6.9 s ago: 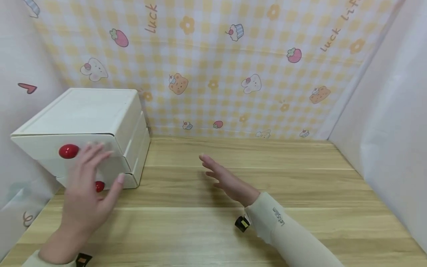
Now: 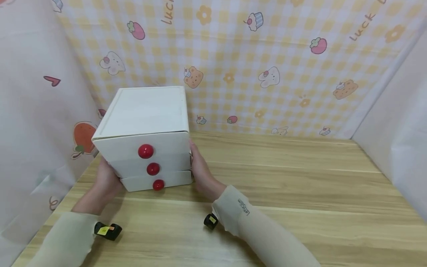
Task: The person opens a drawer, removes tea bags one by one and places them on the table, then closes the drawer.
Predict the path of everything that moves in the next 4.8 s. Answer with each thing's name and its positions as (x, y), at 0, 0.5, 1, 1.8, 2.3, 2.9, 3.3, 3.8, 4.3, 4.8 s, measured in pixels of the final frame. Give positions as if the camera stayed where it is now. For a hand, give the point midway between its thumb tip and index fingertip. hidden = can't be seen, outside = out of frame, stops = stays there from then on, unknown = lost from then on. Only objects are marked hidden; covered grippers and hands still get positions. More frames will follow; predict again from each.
white three-drawer cabinet: (147, 137) (168, 137) (188, 136) (221, 133) (239, 132) (250, 127) stops
white drawer with red knob: (145, 146) (167, 146) (188, 145) (221, 143) (241, 141) (252, 135) (253, 132) stops
right hand: (188, 139) (203, 143) (217, 145) (249, 141) (264, 141) (274, 135) stops

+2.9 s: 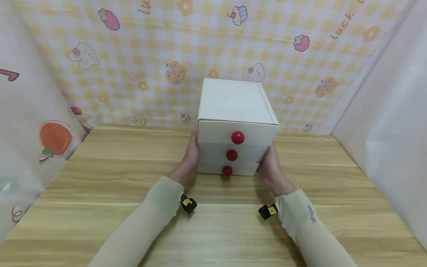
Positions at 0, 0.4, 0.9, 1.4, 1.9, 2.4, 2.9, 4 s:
left hand: (197, 129) (197, 127) (198, 126) (199, 125) (197, 122) (182, 129) (208, 146) (244, 134)
right hand: (259, 133) (260, 131) (260, 130) (258, 129) (258, 130) (268, 119) (265, 97) (253, 99)

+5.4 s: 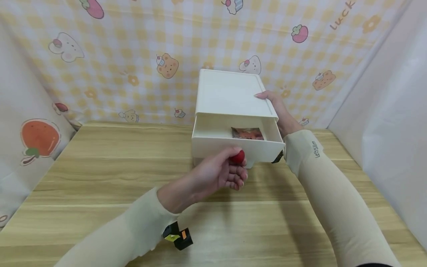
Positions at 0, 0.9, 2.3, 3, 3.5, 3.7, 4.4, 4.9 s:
white drawer with red knob: (238, 144) (238, 157) (239, 160) stops
red and black tea bag packet: (248, 135) (248, 135) (248, 135) (248, 135) (248, 135) (254, 159) (256, 159) (245, 155)
left hand: (241, 158) (243, 184) (229, 178) (238, 160) (239, 160) (249, 163) (251, 164) (239, 153)

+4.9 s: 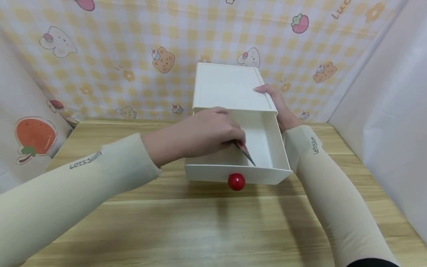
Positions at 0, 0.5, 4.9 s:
red and black tea bag packet: (244, 151) (225, 145) (128, 157)
left hand: (237, 149) (228, 144) (135, 159)

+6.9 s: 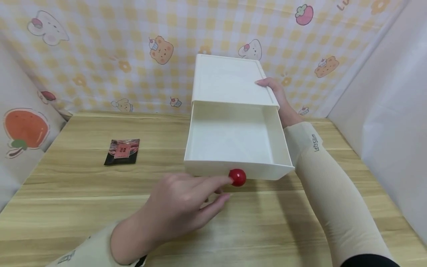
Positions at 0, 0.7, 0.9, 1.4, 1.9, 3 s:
white drawer with red knob: (238, 151) (238, 151) (238, 147) (237, 136) (235, 125) (235, 115)
left hand: (228, 193) (241, 180) (242, 174) (238, 154) (238, 136) (237, 121)

